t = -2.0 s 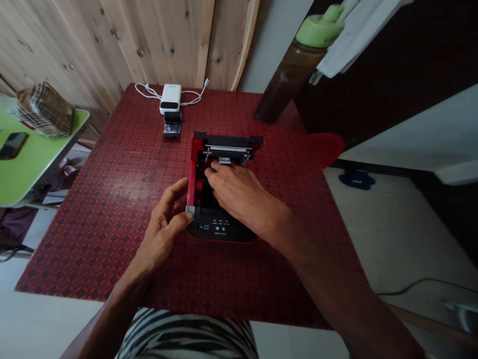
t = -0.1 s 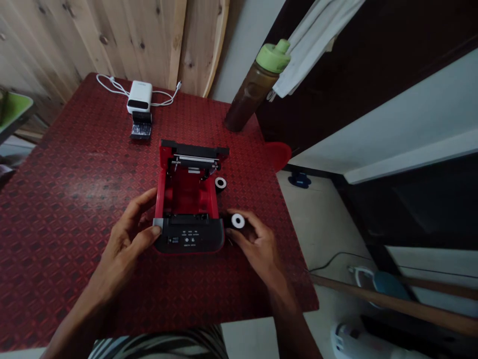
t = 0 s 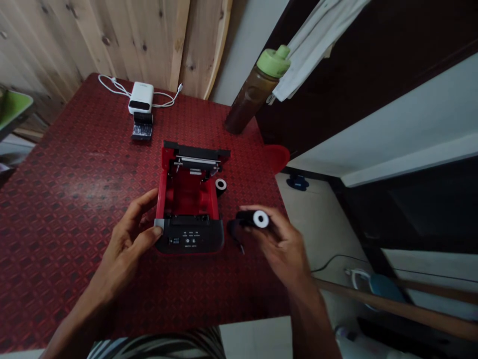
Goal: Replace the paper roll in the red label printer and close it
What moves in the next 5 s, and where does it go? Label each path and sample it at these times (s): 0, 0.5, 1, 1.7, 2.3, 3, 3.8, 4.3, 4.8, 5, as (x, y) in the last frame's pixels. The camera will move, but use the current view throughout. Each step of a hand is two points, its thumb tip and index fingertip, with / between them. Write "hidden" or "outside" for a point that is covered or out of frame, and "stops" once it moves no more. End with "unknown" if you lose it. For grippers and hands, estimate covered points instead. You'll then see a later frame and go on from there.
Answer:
black paper roll with white end: (255, 219) (182, 199) (183, 198) (182, 203) stops
left hand: (163, 219)/(161, 191) (163, 222)/(162, 191) (163, 222)/(162, 191) (162, 201)/(155, 167) (170, 198)/(163, 173) (167, 206)/(161, 182) (160, 223)/(155, 196) (164, 218)/(158, 196) (162, 221)/(159, 196) (155, 215)/(160, 192)
right hand: (242, 224)/(240, 212) (196, 202)/(180, 202) (190, 199)/(178, 201) (188, 209)/(178, 221) (201, 230)/(188, 229) (208, 233)/(205, 215) (214, 246)/(212, 218) (214, 248)/(215, 220) (225, 226)/(219, 207) (194, 204)/(178, 205)

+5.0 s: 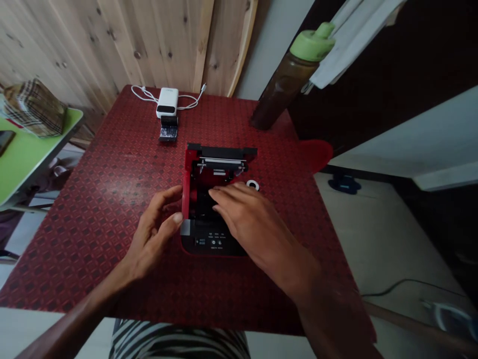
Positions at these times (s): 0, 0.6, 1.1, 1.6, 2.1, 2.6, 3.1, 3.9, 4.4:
black paper roll with white end: (252, 185) (252, 185) (252, 185) (252, 185) (266, 185) (212, 200) (206, 197) stops
black paper roll with white end: (206, 201) (203, 192) (279, 223) (255, 225) stops
left hand: (183, 210)/(186, 190) (185, 236)/(183, 186) (186, 235)/(184, 186) (185, 237)/(184, 186) (184, 239)/(182, 187) (189, 241)/(184, 186) (189, 241)/(184, 186) (171, 197)/(171, 156) (189, 190)/(195, 193)
right hand: (219, 203)/(203, 203) (212, 194)/(201, 195) (272, 231)/(269, 216) (276, 228)/(262, 212) (260, 192)/(257, 181) (224, 206)/(209, 200) (212, 199)/(198, 195) (216, 208)/(204, 218) (231, 234)/(209, 228)

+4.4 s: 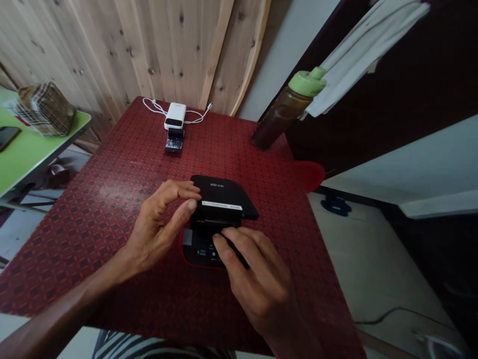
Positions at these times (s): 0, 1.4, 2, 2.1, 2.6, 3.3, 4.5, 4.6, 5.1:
black paper roll with white end: (209, 209) (209, 209) (209, 209) (209, 209) (209, 209) (200, 203) (250, 195) (247, 198) (246, 200)
left hand: (196, 201)/(201, 204) (196, 232)/(192, 201) (188, 222)/(185, 199) (189, 223)/(186, 199) (186, 228)/(185, 203) (185, 228)/(184, 204) (182, 225)/(183, 202) stops
right hand: (233, 246)/(212, 239) (234, 264)/(252, 232) (228, 264)/(253, 233) (226, 264)/(254, 233) (228, 223)/(213, 219) (209, 203)/(199, 199) (243, 199)/(248, 195) (240, 203)/(242, 198) (257, 248)/(246, 233)

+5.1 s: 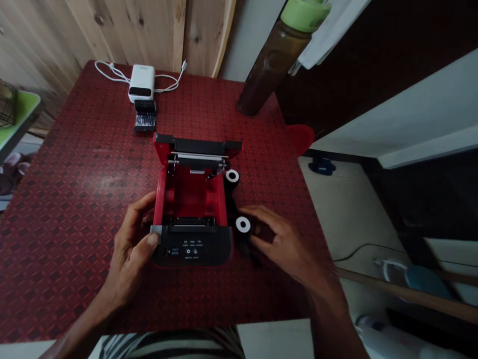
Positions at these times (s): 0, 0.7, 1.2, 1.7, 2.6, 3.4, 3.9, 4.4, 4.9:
black paper roll with white end: (243, 227) (189, 207) (186, 198) stops
left hand: (157, 224)/(159, 191) (160, 227)/(161, 194) (159, 227)/(161, 191) (153, 221)/(155, 188) (172, 206)/(166, 175) (162, 229)/(159, 190) (166, 222)/(161, 189) (163, 225)/(162, 190) (161, 231)/(160, 194)
right hand: (247, 226)/(235, 213) (204, 205)/(194, 207) (195, 194)/(183, 197) (192, 210)/(184, 229) (205, 231)/(192, 234) (227, 253)/(238, 227) (205, 259)/(227, 225) (215, 263)/(233, 221) (190, 197)/(181, 201)

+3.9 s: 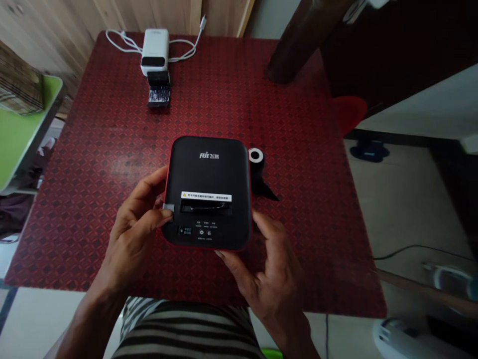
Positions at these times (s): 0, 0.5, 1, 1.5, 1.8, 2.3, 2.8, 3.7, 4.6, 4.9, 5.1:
black paper roll with white end: (255, 160) (255, 160) (255, 160) (255, 160) (255, 160) (255, 160) (254, 159) (200, 178) stops
black paper roll with white end: (202, 184) (202, 184) (200, 181) (204, 188) (305, 235) (257, 229) (258, 233) stops
left hand: (177, 203)/(173, 169) (175, 206)/(174, 170) (172, 211)/(172, 174) (172, 208)/(171, 174) (172, 207)/(171, 172) (171, 206)/(170, 171) (170, 208)/(170, 172) (172, 208)/(173, 175) (157, 201)/(161, 170) (147, 115)/(164, 98) (171, 106)/(174, 134)
right hand: (218, 244)/(245, 210) (230, 249)/(252, 206) (204, 179)/(195, 183) (216, 186)/(205, 190) (288, 244)/(292, 221) (262, 242)/(253, 218) (256, 171)/(250, 153) (218, 181)/(203, 186) (213, 193)/(193, 204) (210, 190)/(206, 205) (221, 200)/(208, 208)

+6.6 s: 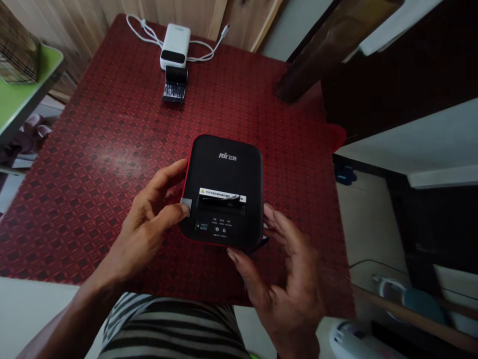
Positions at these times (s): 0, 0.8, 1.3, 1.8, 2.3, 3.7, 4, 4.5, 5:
black paper roll with white end: (215, 180) (215, 180) (213, 176) (233, 186) (273, 175) hidden hidden hidden hidden
black paper roll with white end: (264, 235) (264, 235) (264, 235) (264, 235) (264, 235) (238, 187) (213, 176) stops
left hand: (197, 201)/(193, 161) (194, 202)/(191, 165) (191, 203)/(189, 168) (193, 201)/(189, 168) (189, 200)/(187, 166) (191, 200)/(189, 170) (192, 200)/(189, 170) (191, 199)/(188, 169) (178, 176)/(176, 147)
right hand: (234, 244)/(273, 208) (242, 239)/(282, 202) (217, 180)/(202, 177) (245, 190)/(232, 184) (263, 178)/(270, 171) (236, 193)/(226, 188) (223, 178)/(210, 182) (222, 180)/(200, 172) (221, 190)/(215, 208)

